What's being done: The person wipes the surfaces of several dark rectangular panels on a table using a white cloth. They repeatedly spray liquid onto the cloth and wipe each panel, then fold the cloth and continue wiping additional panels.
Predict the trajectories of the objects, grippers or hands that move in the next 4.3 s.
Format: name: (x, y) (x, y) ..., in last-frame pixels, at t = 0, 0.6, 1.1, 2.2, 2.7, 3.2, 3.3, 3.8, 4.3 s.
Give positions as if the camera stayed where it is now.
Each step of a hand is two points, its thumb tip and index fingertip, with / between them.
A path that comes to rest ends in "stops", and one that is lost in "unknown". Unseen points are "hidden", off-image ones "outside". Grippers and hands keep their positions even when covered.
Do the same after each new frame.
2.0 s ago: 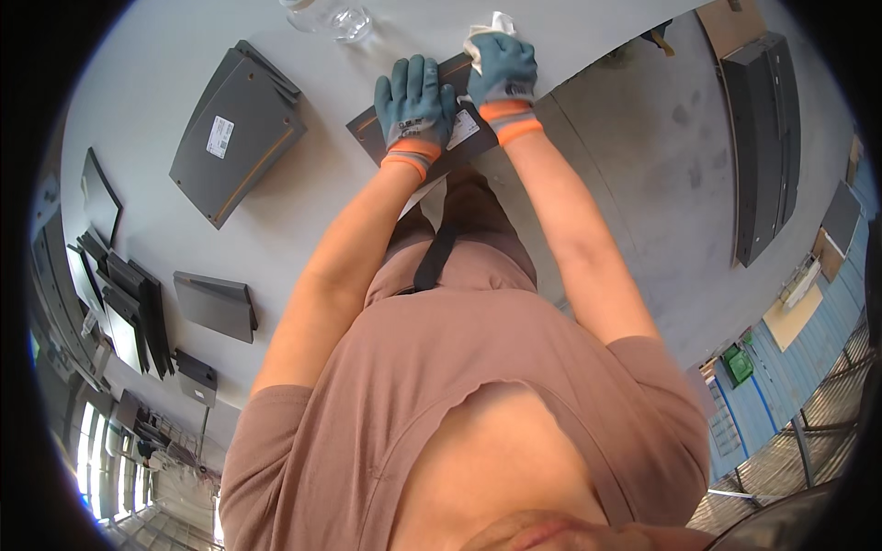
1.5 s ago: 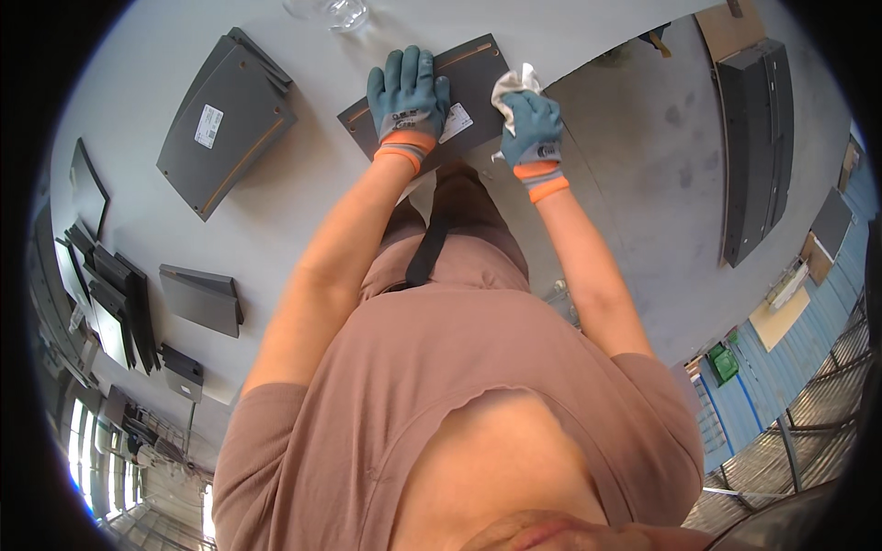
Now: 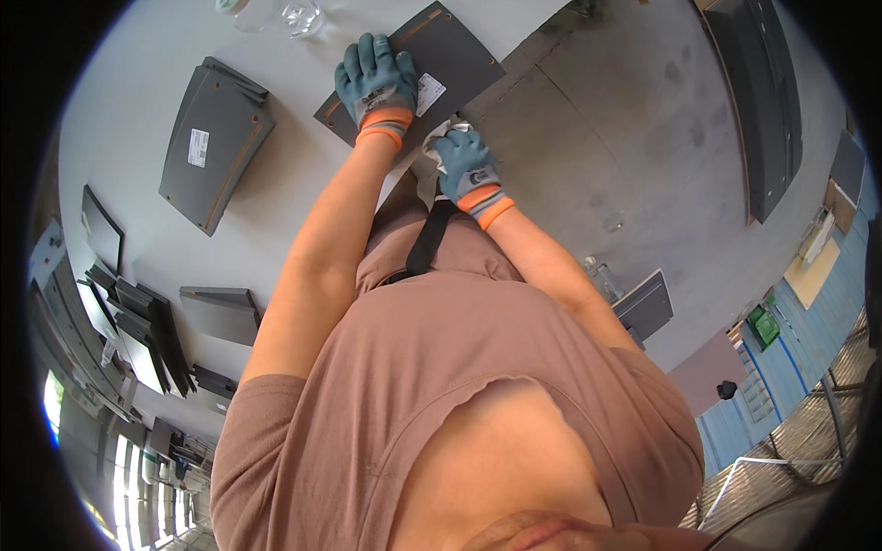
white cloth: (444, 136) (470, 53) (475, 55) (514, 98) (514, 49) (512, 36) (512, 46) (519, 29) (451, 75)
dark panel with white label: (411, 85) (403, 77) (408, 81) (412, 79) (427, 86) (430, 88) (429, 88) (429, 86) (410, 94)
left hand: (405, 54)/(382, 38) (395, 40)/(371, 36) (396, 43)/(379, 39) (375, 94)/(378, 121) (437, 44)/(430, 19) (438, 44)/(433, 24) (438, 44)/(433, 24) (437, 44)/(429, 24) (395, 59)/(385, 41)
right hand: (442, 161)/(436, 146) (451, 87)/(450, 72) (459, 90)/(455, 72) (511, 98)/(515, 89) (502, 72)/(497, 57) (500, 62)/(496, 45) (501, 78)/(495, 62) (503, 48)/(502, 34) (437, 106)/(436, 91)

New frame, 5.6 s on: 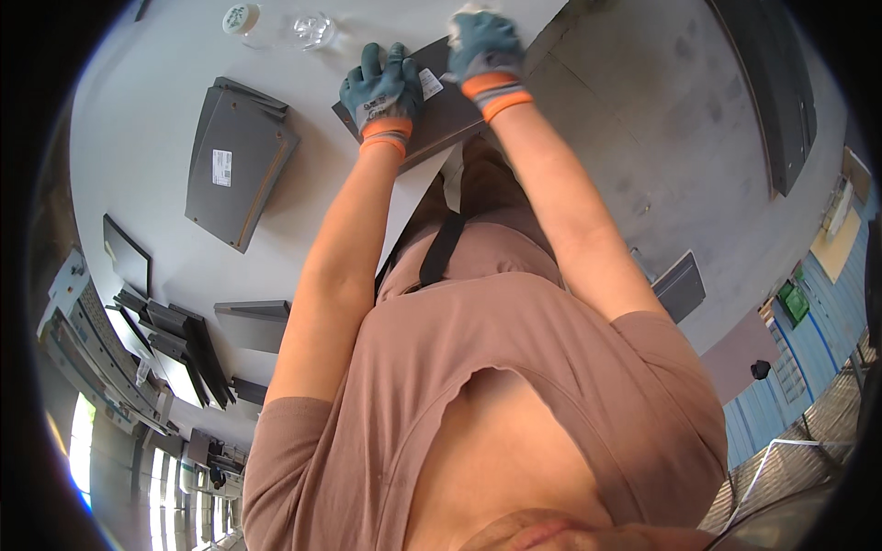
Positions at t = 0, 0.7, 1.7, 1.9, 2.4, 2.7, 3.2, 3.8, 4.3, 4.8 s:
white cloth: (469, 18) (565, 55) (510, 88) (522, 77) (535, 67) (467, 81) (495, 100) (511, 140) (298, 120) (395, 126)
dark panel with white label: (420, 101) (439, 93) (430, 97) (432, 91) (433, 91) (433, 87) (432, 85) (420, 127) (237, 144) (205, 215)
plain dark panel: (249, 329) (249, 329) (249, 329) (249, 329) (249, 329) (249, 329) (249, 329) (249, 329) (249, 329) (260, 307)
left hand: (413, 61)/(402, 45) (415, 55)/(403, 41) (411, 59)/(400, 45) (414, 55)/(402, 43) (373, 92)/(343, 84) (380, 124)/(361, 126) (365, 120)/(364, 120) (377, 165)/(368, 161) (231, 199)/(227, 198) (273, 309)/(282, 319)
right hand: (457, 45)/(462, 27) (553, 59)/(557, 46) (495, 120)/(491, 101) (520, 104)/(520, 87) (539, 77)/(541, 59) (444, 116)/(446, 90) (507, 104)/(501, 94) (521, 125)/(507, 117) (305, 97)/(300, 88) (392, 119)/(388, 97)

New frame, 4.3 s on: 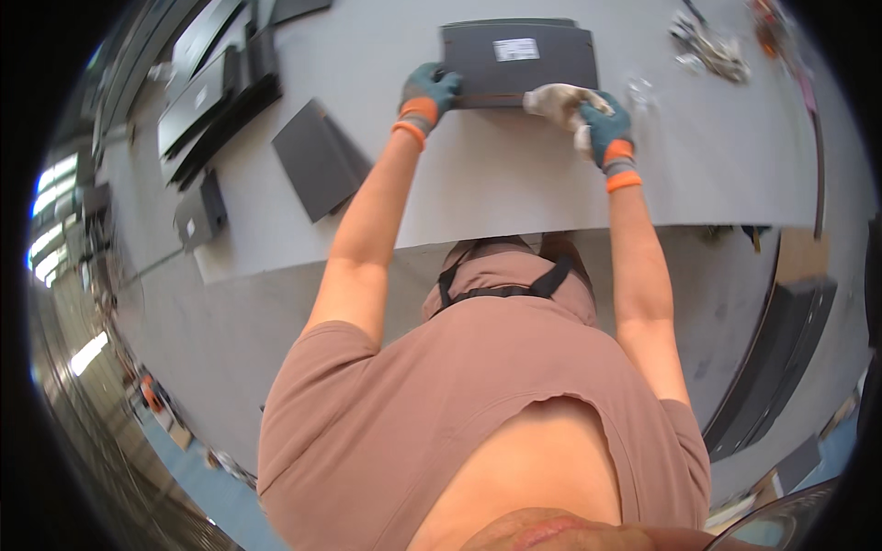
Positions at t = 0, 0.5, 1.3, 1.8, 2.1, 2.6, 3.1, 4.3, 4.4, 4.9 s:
white cloth: (562, 106) (593, 178) (600, 198) (603, 156) (535, 117) (584, 108) (611, 113) (610, 121) (601, 108) (616, 179)
dark panel with white label: (518, 63) (437, 57) stops
plain dark panel: (314, 161) (324, 159) (465, 161) (559, 144) (577, 145) (562, 144) stops
left hand: (460, 75)/(447, 71) (327, 174)/(313, 190) (434, 171)/(431, 162) (542, 121)/(532, 106) (533, 154)/(528, 123) (530, 156)/(525, 129) (547, 146)/(544, 117) (563, 138)/(563, 114) stops
right hand: (587, 105)/(586, 97) (602, 173)/(606, 160) (612, 199)/(614, 194) (603, 163)/(615, 157) (530, 140)/(533, 118) (572, 128)/(577, 109) (605, 131)/(603, 115) (607, 141)/(603, 126) (603, 124)/(600, 108) (610, 202)/(608, 188)

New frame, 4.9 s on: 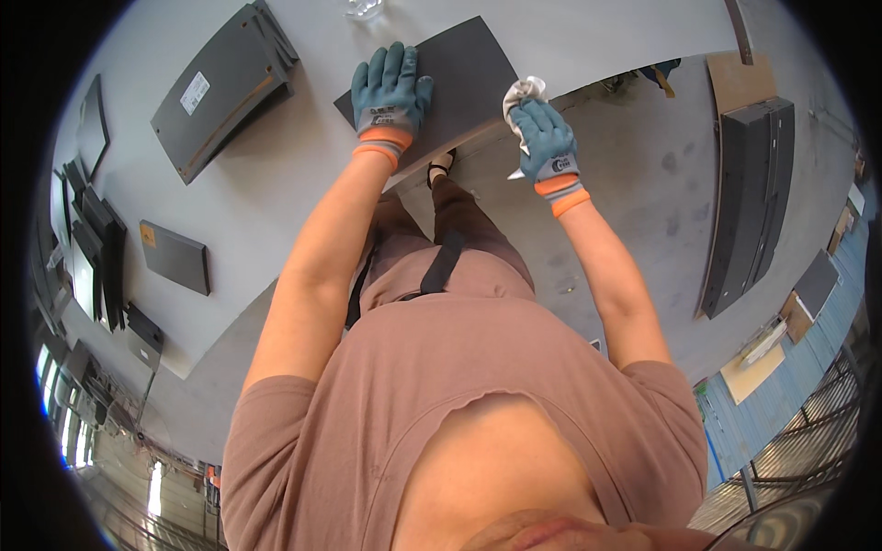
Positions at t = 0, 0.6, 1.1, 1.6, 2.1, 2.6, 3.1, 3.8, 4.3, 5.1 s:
white cloth: (521, 99) (453, 91) (457, 98) (496, 86) (513, 72) (416, 48) (374, 140) (507, 63) (580, 76) (483, 112)
plain dark panel: (434, 99) (435, 96) (433, 97) (431, 99) (431, 96) (434, 97) (425, 74) (437, 109) (446, 113) (442, 114)
left hand: (425, 78)/(411, 51) (417, 72)/(412, 49) (416, 74)/(411, 51) (416, 74)/(412, 52) (416, 84)/(388, 55) (410, 146)/(364, 99) (475, 80)/(497, 59) (392, 84)/(385, 62) (388, 95)/(382, 78) (377, 100)/(376, 87)
right hand: (524, 132)/(514, 116) (453, 120)/(451, 108) (457, 129)/(454, 118) (473, 125)/(475, 103) (506, 103)/(501, 84) (408, 86)/(403, 73) (398, 138)/(377, 133) (487, 102)/(487, 80) (564, 87)/(576, 69) (471, 150)/(476, 130)

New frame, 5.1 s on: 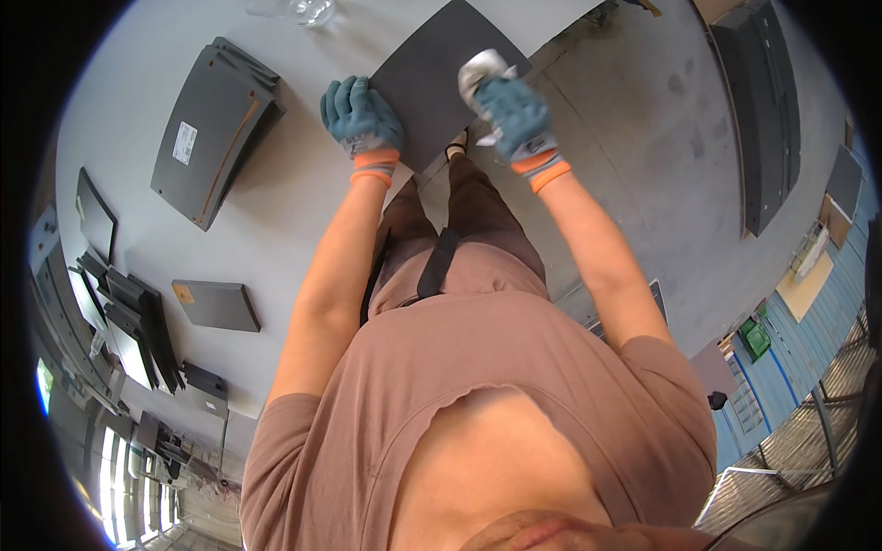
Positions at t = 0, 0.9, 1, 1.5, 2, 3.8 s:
white cloth: (482, 74) (530, 94) (520, 100) (511, 99) (508, 103) (548, 37)
right hand: (483, 115)/(482, 94) (521, 82)/(536, 74) (509, 86)/(527, 81) (504, 83)/(524, 79) (504, 83)/(518, 80) (542, 50)/(541, 40)

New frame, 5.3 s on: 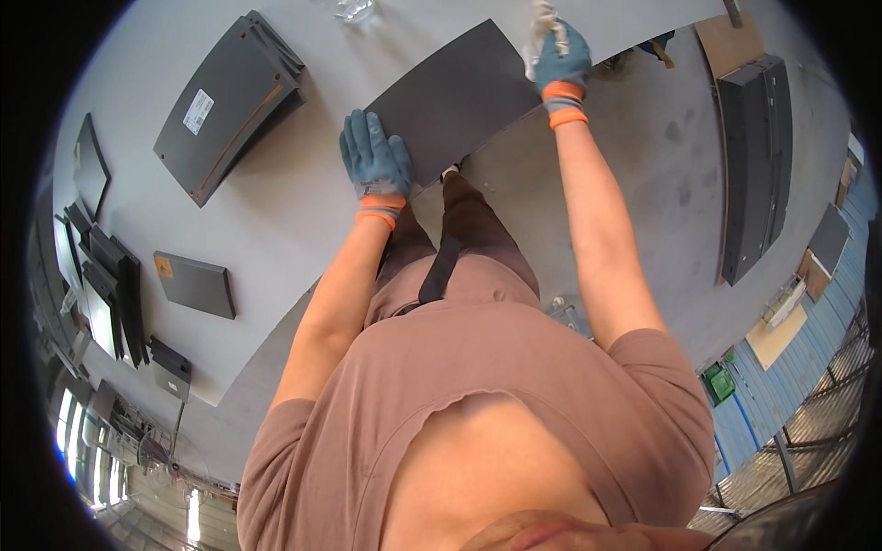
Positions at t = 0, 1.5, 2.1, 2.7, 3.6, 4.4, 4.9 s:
white cloth: (543, 30) (478, 25) (491, 31) (568, 56) (526, 30) outside (443, 54)
left hand: (394, 138)/(374, 116) (455, 74)/(437, 51) (451, 75)/(439, 50) (478, 50)/(445, 31) (500, 38)/(492, 21) (414, 40)/(424, 46) (442, 89)/(404, 70)
right hand: (544, 29)/(548, 22) (462, 70)/(463, 42) (488, 60)/(483, 34) (563, 50)/(554, 35) (557, 42)/(527, 18) (517, 47)/(518, 20) (469, 93)/(464, 50)

